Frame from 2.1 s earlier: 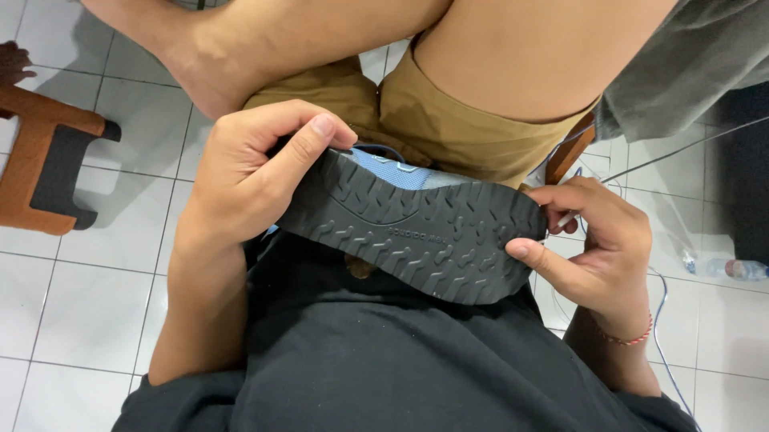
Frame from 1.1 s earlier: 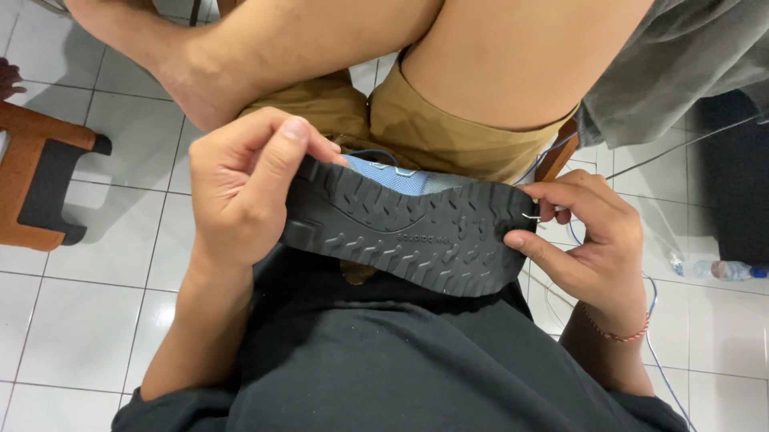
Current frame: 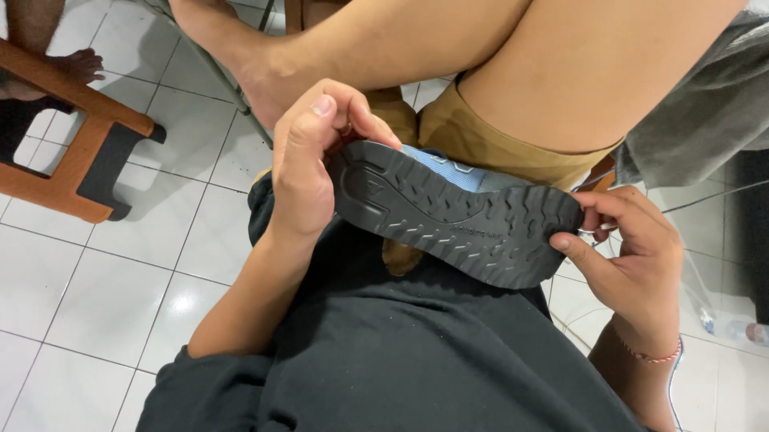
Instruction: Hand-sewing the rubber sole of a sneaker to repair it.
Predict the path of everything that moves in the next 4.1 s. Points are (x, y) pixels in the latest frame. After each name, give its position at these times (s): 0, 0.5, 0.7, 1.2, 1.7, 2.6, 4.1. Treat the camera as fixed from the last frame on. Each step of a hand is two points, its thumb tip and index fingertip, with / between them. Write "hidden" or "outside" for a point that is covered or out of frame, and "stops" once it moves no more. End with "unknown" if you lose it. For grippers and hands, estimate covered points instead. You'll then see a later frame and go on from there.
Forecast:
blue and grey sneaker: (451, 216) (448, 214) (457, 215) (467, 221) (468, 219) (466, 214) (464, 222)
thin metal hooked awl: (595, 230) (598, 231) (598, 237) (613, 258) (610, 257) (615, 245) (569, 258)
left hand: (329, 102)/(369, 130) (343, 104)/(373, 128) (371, 146)/(407, 138) (368, 123)/(405, 149) (377, 138)/(417, 145) (423, 250)/(433, 126) (432, 270)/(437, 136)
right hand: (552, 233)/(574, 203) (552, 230)/(570, 203) (553, 236)/(570, 207) (566, 252)/(587, 220) (565, 246)/(585, 208) (564, 242)/(586, 215) (566, 264)/(551, 233)

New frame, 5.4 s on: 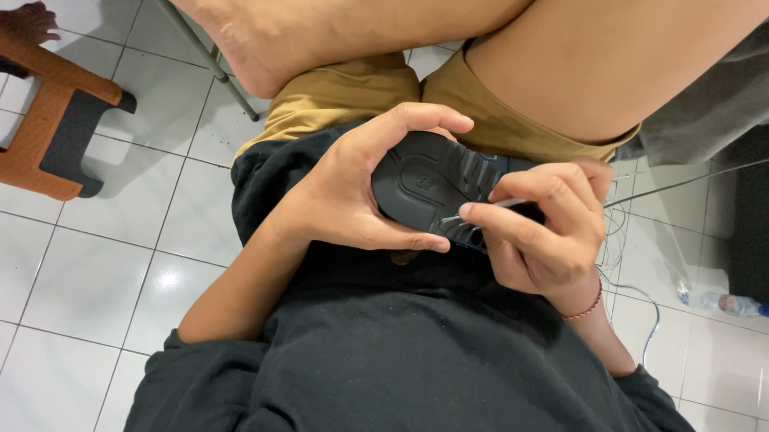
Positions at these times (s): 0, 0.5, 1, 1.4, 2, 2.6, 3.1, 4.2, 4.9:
blue and grey sneaker: (463, 192) (460, 194) (458, 191) (458, 191) (456, 193) (487, 196) (485, 192) stops
thin metal hooked awl: (505, 205) (502, 208) (494, 212) (498, 210) (494, 213) (620, 194) (620, 219) (617, 234) (616, 222)
left hand: (449, 251)/(461, 128) (449, 251)/(461, 128) (447, 251)/(459, 129) (447, 254)/(460, 129) (447, 253)/(461, 130) (442, 242)/(451, 115) (443, 240)/(451, 112) (441, 234)/(448, 108) (436, 254)/(415, 64)
right hand: (503, 196)/(463, 211) (496, 198)/(462, 214) (495, 206)/(455, 220) (492, 203)/(458, 218) (492, 205)/(455, 222) (621, 192)/(609, 178) (583, 214)/(592, 199) (559, 261)/(588, 230) (540, 286)/(591, 197)

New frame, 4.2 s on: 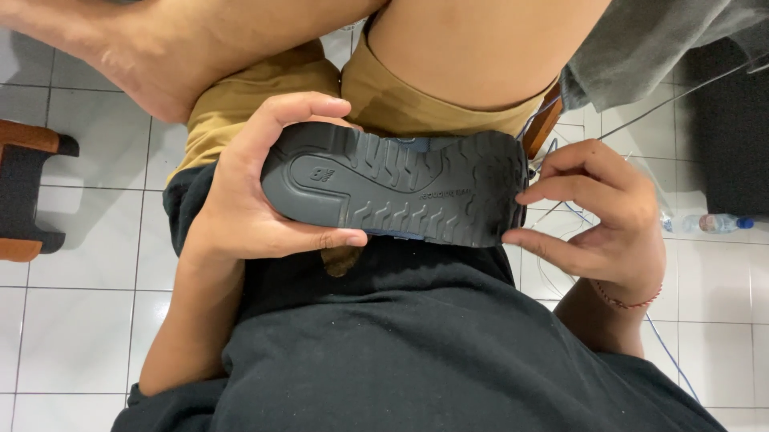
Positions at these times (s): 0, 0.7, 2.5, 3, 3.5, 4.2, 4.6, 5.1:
blue and grey sneaker: (396, 186) (387, 193) outside outside stops
blue and grey sneaker: hidden hidden hidden outside hidden (430, 166) (434, 165) (459, 186)
thin metal hooked awl: (553, 199) (550, 188) hidden hidden hidden (762, 168) (685, 135) (597, 220)
left hand: (363, 242)/(337, 108) (341, 274)/(262, 75) outside outside unknown
right hand: (502, 238)/(525, 200) (491, 266)/(521, 165) unknown

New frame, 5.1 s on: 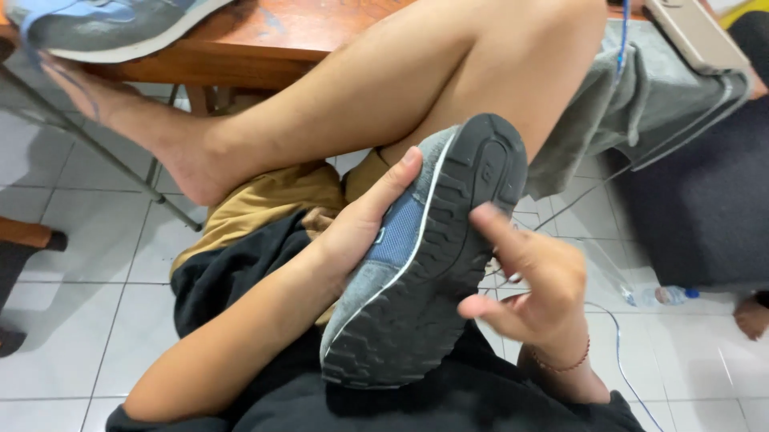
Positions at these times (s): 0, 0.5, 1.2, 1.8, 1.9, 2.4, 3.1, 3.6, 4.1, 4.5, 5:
blue and grey sneaker: (421, 254) (442, 260) (442, 258) (441, 260) (440, 260) (439, 261) (461, 275) (402, 283) (393, 274) (389, 272) (392, 282)
thin metal hooked awl: (514, 274) (567, 278) (576, 299) (589, 289) (597, 235) (599, 219) (602, 198) (522, 256) (515, 256) (512, 255) (465, 284)
left hand: (417, 154)/(463, 192) (443, 163)/(479, 202) (442, 163)/(478, 201) (442, 166)/(477, 208) (443, 165)/(475, 204) (442, 165)/(474, 204) (454, 227)/(484, 202) (408, 239)/(451, 228) (404, 225)/(430, 237) (401, 221)/(436, 234) (407, 232)/(435, 225)
right hand: (464, 307)/(486, 214) (553, 309)/(575, 213) (583, 324)/(548, 245) (553, 408)/(510, 289) (513, 338)/(518, 204) (544, 331)/(524, 200) (541, 210)/(550, 129) (484, 237)/(471, 229) (482, 235)/(468, 229) (480, 232)/(479, 223) (415, 270)/(422, 254)

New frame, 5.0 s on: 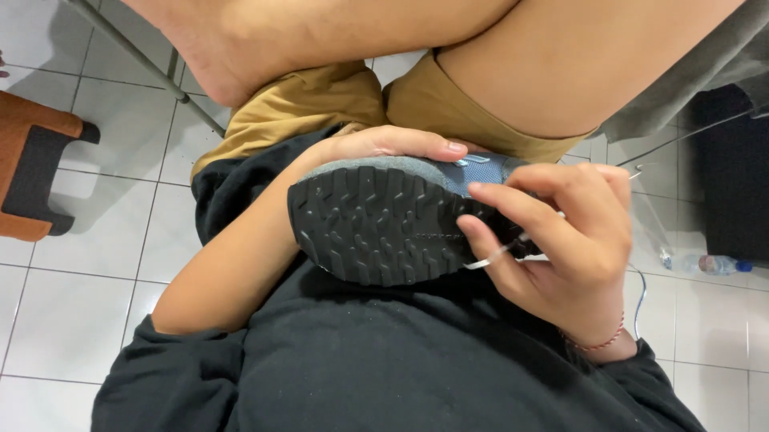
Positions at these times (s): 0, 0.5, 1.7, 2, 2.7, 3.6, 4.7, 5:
thin metal hooked awl: (529, 236) (527, 218) (530, 210) (506, 202) (581, 199) (492, 221) (511, 238) (526, 226)
left hand: (454, 163)/(488, 157) (426, 169)/(453, 158) (422, 175)/(457, 148) (426, 174)/(463, 146) (453, 155)/(477, 164) (459, 165)/(475, 163) (457, 165)/(475, 157) (457, 165)/(473, 157)
right hand: (466, 212)/(478, 193) (497, 169)/(498, 192) (491, 199)/(496, 196) (468, 195)/(464, 204) (564, 188)/(555, 212) (470, 208)/(476, 221) (469, 212)/(468, 220) (496, 195)/(498, 206)

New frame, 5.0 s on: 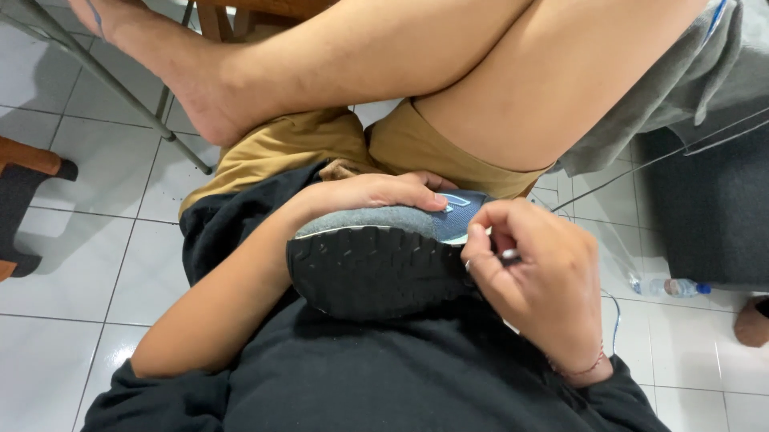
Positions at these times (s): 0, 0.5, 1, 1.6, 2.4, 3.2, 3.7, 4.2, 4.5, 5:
blue and grey sneaker: (402, 254) (413, 249) (406, 249) (410, 248) (409, 246) (417, 242) (417, 241) stops
thin metal hooked awl: (507, 256) (603, 246) (534, 253) (545, 245) (559, 234) (644, 233) (631, 242) (582, 237) (624, 238) (632, 235)
left hand: (442, 202)/(455, 193) (438, 190)/(458, 195) (438, 192)/(459, 196) (435, 190)/(457, 194) (437, 192)/(466, 204) (434, 180)/(435, 199) (413, 195)/(457, 182) (421, 186)/(460, 181) stops
right hand: (479, 228)/(481, 238) (559, 216)/(554, 227) (492, 228)/(490, 228) (588, 207)/(569, 239) (528, 210)/(522, 211) (598, 208)/(599, 216) (595, 217)/(582, 223) (524, 242)/(567, 187) (595, 210)/(601, 191) (593, 202)/(606, 206)

